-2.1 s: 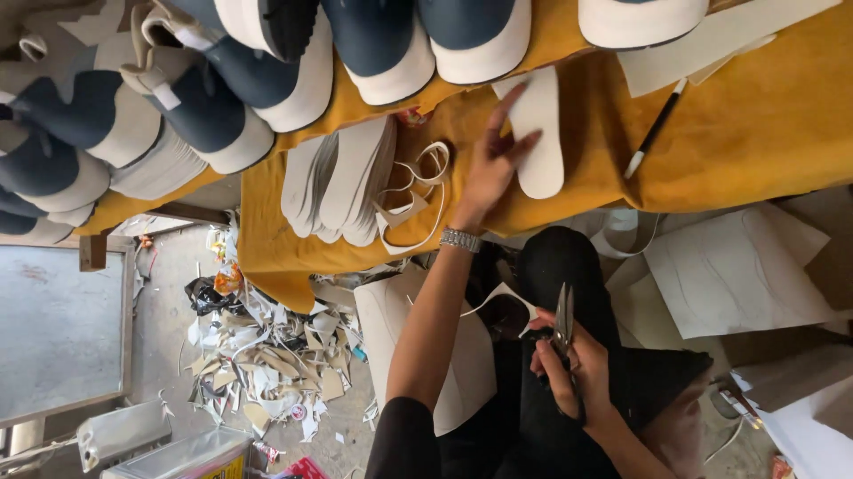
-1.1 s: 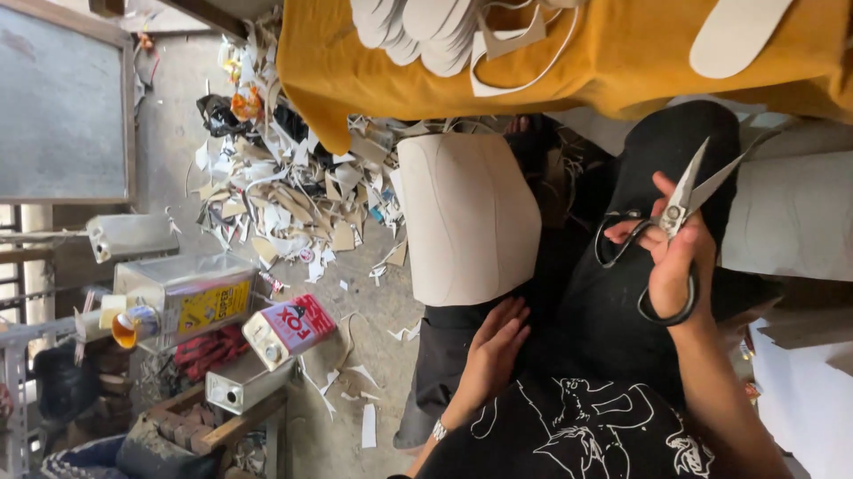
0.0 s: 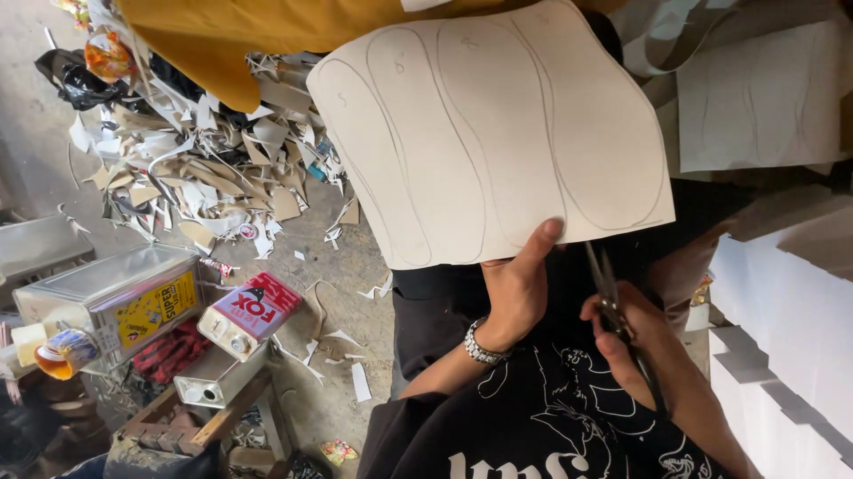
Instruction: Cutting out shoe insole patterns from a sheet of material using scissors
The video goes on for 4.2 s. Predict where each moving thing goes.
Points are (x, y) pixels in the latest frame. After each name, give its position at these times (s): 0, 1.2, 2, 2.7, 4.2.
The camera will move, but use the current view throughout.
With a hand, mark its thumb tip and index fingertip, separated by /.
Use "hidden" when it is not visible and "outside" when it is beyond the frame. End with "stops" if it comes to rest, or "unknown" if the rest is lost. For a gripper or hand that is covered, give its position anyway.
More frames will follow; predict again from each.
black-handled scissors: (612, 313) (596, 283) (596, 286) (594, 284) (596, 274)
white sheet with traced insole outlines: (490, 140) (501, 151) (500, 150) (501, 149) (507, 154)
left hand: (559, 226)/(543, 233) (555, 227)/(541, 217) (556, 217)/(530, 197) (557, 221)/(535, 199) (561, 233)/(543, 211)
right hand: (603, 333)/(583, 318) (585, 309)/(570, 275) (591, 313)/(579, 317) (575, 297)/(582, 305) (568, 271)/(573, 282)

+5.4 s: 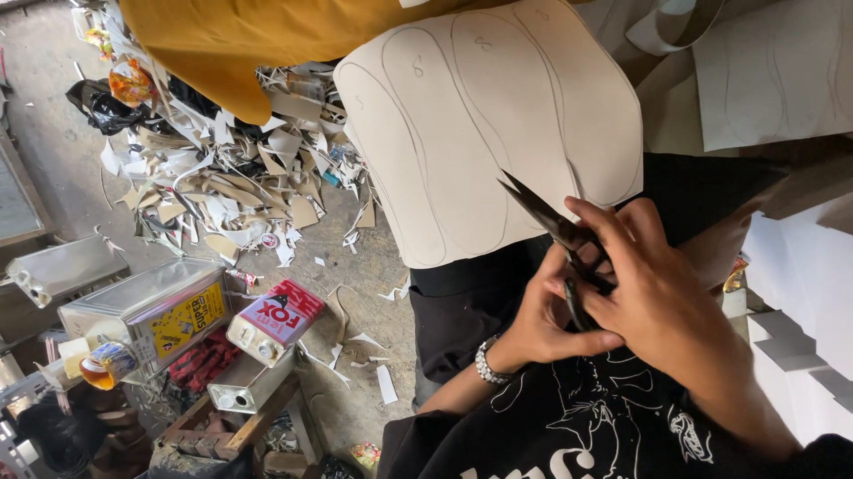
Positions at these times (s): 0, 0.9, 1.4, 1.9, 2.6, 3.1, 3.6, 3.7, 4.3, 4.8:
black-handled scissors: (570, 239) (554, 219) (650, 227) (632, 294) (570, 259) (573, 246) (587, 238) (584, 238) (586, 231) (593, 227)
white sheet with traced insole outlines: (490, 133) (490, 133) (490, 133) (477, 134) (483, 138) (488, 140) (500, 143) (498, 144) (507, 138) (497, 128)
left hand: (613, 336)/(595, 236) (538, 256)/(568, 236) (525, 259)/(529, 234) (532, 210)/(529, 211) (513, 233)/(512, 226) (525, 250)/(518, 238) (544, 255)/(520, 223) (545, 255)/(523, 225) (560, 285)/(556, 284) (536, 230)/(546, 191)
right hand: (575, 284)/(572, 201) (587, 284)/(544, 233) (633, 295)/(610, 244) (625, 328)/(606, 312) (556, 285)/(551, 272) (554, 274)/(549, 279) (568, 278)/(552, 229) (569, 277)/(553, 236) (561, 266)/(567, 240) (571, 265)/(567, 236)

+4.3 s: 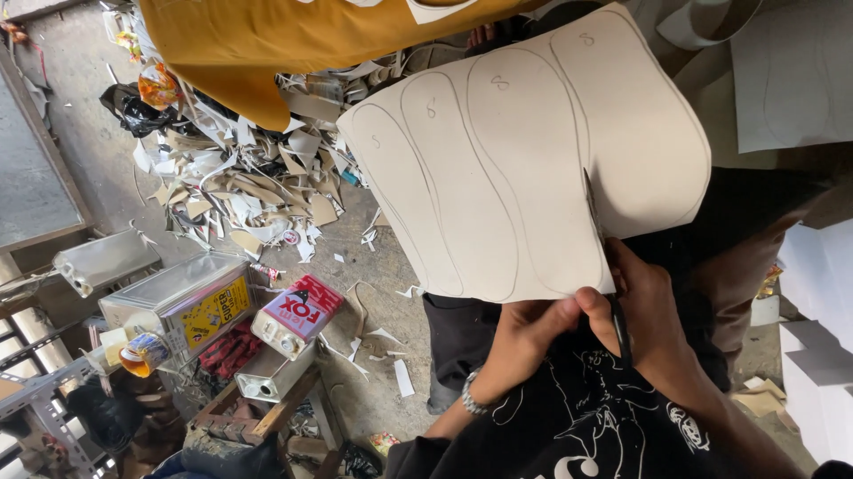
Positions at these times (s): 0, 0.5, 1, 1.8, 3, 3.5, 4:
black-handled scissors: (604, 253) (611, 249) (608, 243) (607, 240) (597, 230) (597, 222) (605, 218)
white sheet with traced insole outlines: (522, 160) (511, 153) (513, 152) (509, 153) (499, 174) (500, 174) (507, 177)
left hand: (575, 307)/(571, 305) (551, 253)/(561, 216) (556, 260)/(566, 214) (549, 256)/(569, 214) (519, 270)/(559, 231) (514, 274)/(562, 237) (524, 275)/(565, 247)
right hand: (575, 290)/(584, 258) (586, 291)/(584, 255) (579, 277)/(579, 246) (579, 277)/(585, 260) (586, 252)/(577, 258) (577, 245)/(570, 240) (573, 256)/(589, 219)

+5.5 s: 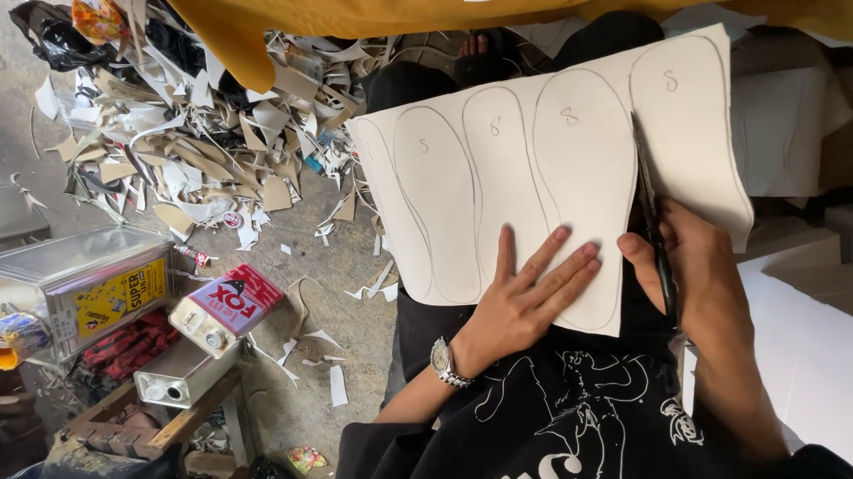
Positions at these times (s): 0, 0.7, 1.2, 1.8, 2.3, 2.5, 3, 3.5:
black-handled scissors: (649, 206) (650, 199) (655, 188) (651, 177) (648, 170) (654, 175) (679, 226) (787, 220)
white sheet with traced insole outlines: (544, 186) (546, 189) (547, 198) (541, 203) (494, 203) (486, 212) stops
white piece with one insole outline: hidden hidden hidden hidden (707, 130) (707, 130) (674, 114) (659, 107)
left hand: (546, 272)/(598, 259) (547, 276)/(598, 265) (556, 285)/(601, 274) (561, 291)/(603, 280) (602, 358)/(607, 271) (681, 216)/(672, 121) (728, 38)/outside (693, 145)/(693, 149)
right hand: (620, 236)/(645, 245) (616, 224)/(653, 239) (615, 208)/(657, 230) (613, 196)/(651, 207) (610, 192)/(645, 200) (613, 199)/(640, 182) (650, 248)/(671, 245) (795, 217)/(757, 199)

